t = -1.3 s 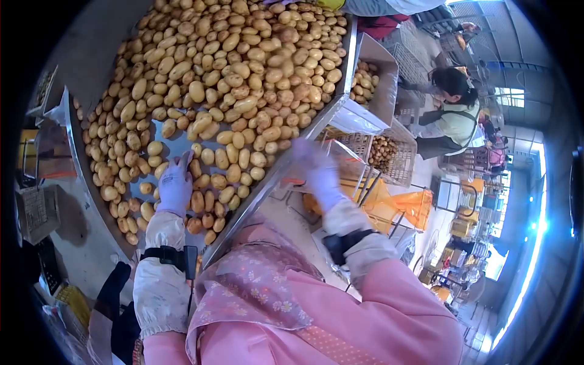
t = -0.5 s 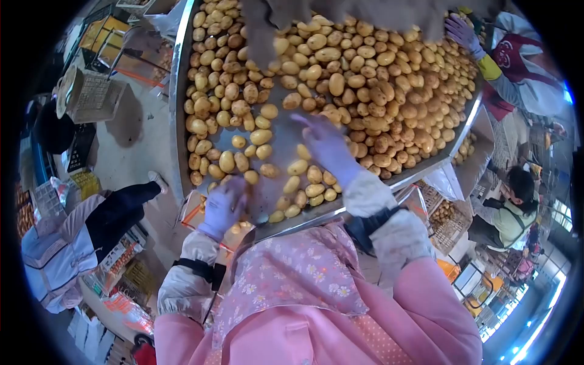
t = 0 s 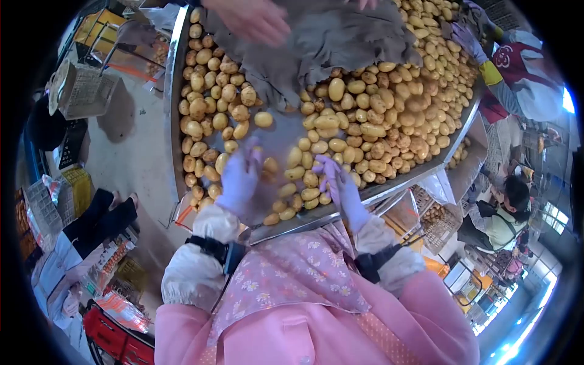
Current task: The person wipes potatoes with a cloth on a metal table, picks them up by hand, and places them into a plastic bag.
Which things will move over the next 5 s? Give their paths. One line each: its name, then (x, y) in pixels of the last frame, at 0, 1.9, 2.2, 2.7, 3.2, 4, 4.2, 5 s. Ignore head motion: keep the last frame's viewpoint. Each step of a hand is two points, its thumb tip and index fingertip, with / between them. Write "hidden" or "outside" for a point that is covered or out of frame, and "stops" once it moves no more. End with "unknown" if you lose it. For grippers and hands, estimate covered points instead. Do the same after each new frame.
left hand: (258, 151)/(253, 137) (269, 199)/(277, 182) (280, 203)/(283, 182) (234, 155)/(234, 143) (227, 181)/(227, 169) (268, 226)/(276, 211) (233, 224)/(239, 210) (266, 151)/(274, 134)
right hand: (321, 169)/(316, 156) (431, 221)/(426, 213) (352, 202)/(344, 192) (409, 208)/(417, 199) (274, 162)/(267, 134) (326, 187)/(329, 177) (303, 198)/(302, 182) (284, 179)/(280, 171)

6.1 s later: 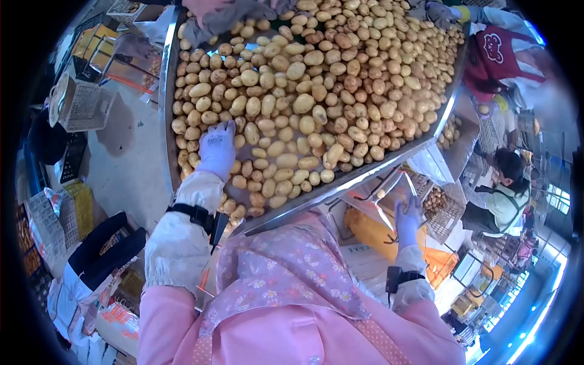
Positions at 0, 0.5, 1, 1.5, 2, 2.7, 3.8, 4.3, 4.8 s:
left hand: (229, 137)/(231, 120) (289, 218)/(292, 194) (228, 199)/(207, 191) (222, 204)/(211, 194) (199, 166)/(188, 151) (269, 212)/(274, 200) (206, 170)/(205, 154) (215, 162)/(215, 142) (192, 196)/(185, 181)
right hand: (398, 198)/(406, 188) (342, 186)/(334, 179) (247, 187)/(239, 182) (214, 160)/(208, 155) (301, 175)/(305, 167) (276, 183)/(273, 161) (260, 110)/(263, 80) (281, 179)/(276, 164) (259, 186)/(257, 184)

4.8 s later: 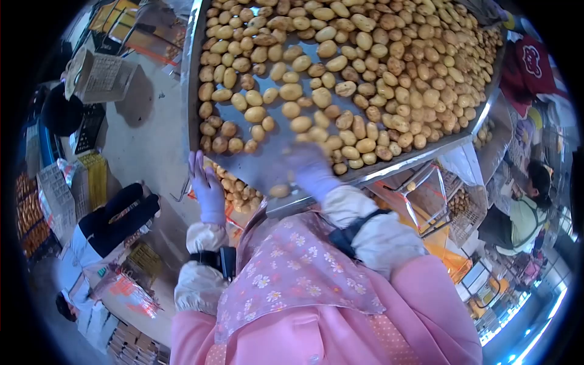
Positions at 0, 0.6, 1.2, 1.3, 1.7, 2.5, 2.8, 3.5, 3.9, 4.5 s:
handful of small potatoes: hidden hidden hidden hidden hidden hidden hidden (360, 167) (431, 208) hidden
left hand: (212, 168)/(206, 151) (244, 201)/(241, 193) (223, 201)/(242, 197) (239, 199)/(261, 194) (285, 198)/(291, 182) (218, 100)/(221, 85) (257, 78)/(263, 67) (304, 126)/(303, 109) (365, 158)/(375, 141) (311, 190)/(327, 176)
right hand: (288, 163)/(285, 161) (337, 147)/(335, 128) (265, 210)/(256, 189) (267, 214)/(255, 195) (425, 205)/(437, 190) (282, 51)/(277, 30) (292, 110)/(277, 100) (368, 147)/(353, 146) (440, 193)/(434, 192) (454, 181)/(463, 174)

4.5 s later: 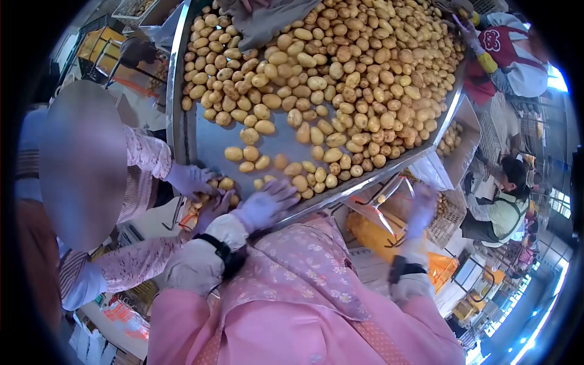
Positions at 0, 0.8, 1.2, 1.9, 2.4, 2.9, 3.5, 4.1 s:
metal stand with clear plastic bag: (199, 300) (199, 300) (199, 300) (211, 298) (212, 293) (216, 243) (212, 222) (220, 216)
left hand: (284, 215)/(297, 201) (249, 272)/(240, 263) (290, 302)/(297, 302) (242, 314)/(240, 308) (248, 296)/(247, 297) (259, 245)/(256, 246) (264, 225)/(257, 225) (263, 221)/(262, 217)
right hand: (417, 191)/(425, 184) (258, 193)/(236, 179) (238, 196)/(219, 192) (213, 203)/(197, 196) (212, 202)/(197, 196) (213, 203)/(197, 196) (226, 201)/(209, 196) (311, 172)/(296, 155)

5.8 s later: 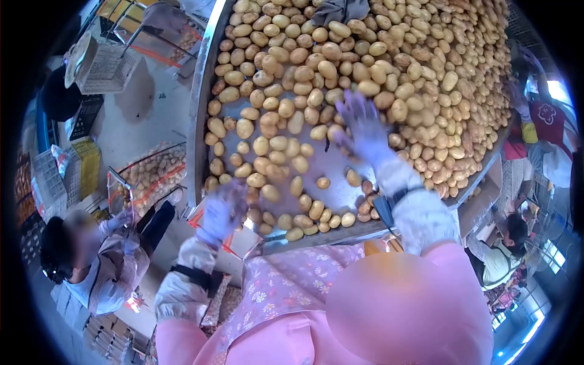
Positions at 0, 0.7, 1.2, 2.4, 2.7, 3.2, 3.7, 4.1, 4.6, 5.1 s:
left hand: (241, 206)/(247, 187) (310, 215)/(315, 198) (265, 171)/(263, 149) (275, 189)/(285, 178) (333, 221)/(347, 208) (298, 155)/(302, 146) (259, 176)/(261, 165) (336, 195)/(344, 182) (298, 191)/(297, 182) (277, 110)/(281, 99)
right hand: (332, 133)/(331, 105) (347, 216)/(347, 201) (389, 204)/(410, 191) (339, 229)/(339, 214) (357, 224)/(352, 212) (342, 193)/(340, 185) (306, 165)/(304, 153) (386, 238)/(391, 225) (340, 198)/(354, 179) (319, 146)/(316, 136)

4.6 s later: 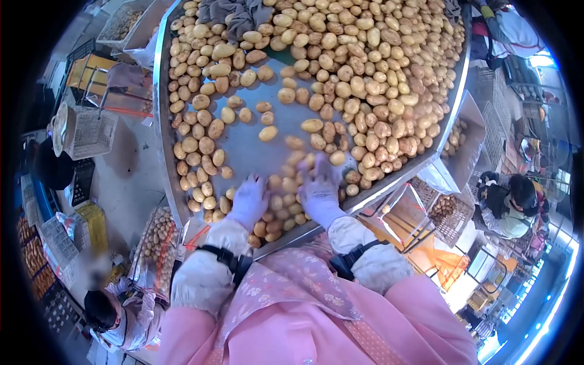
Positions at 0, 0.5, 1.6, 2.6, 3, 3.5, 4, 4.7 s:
left hand: (265, 189)/(262, 181) (217, 122)/(219, 112) (260, 158)/(262, 144) (242, 183)/(234, 163) (217, 136)/(210, 114) (236, 215)/(229, 193) (236, 231)/(235, 215) (258, 226)/(261, 211)
right hand: (305, 184)/(312, 161) (272, 143)/(267, 135) (286, 177)/(288, 164) (300, 187)/(301, 161) (281, 97)/(287, 72) (312, 193)/(309, 173) (292, 198)/(290, 194) (403, 248)/(413, 235)

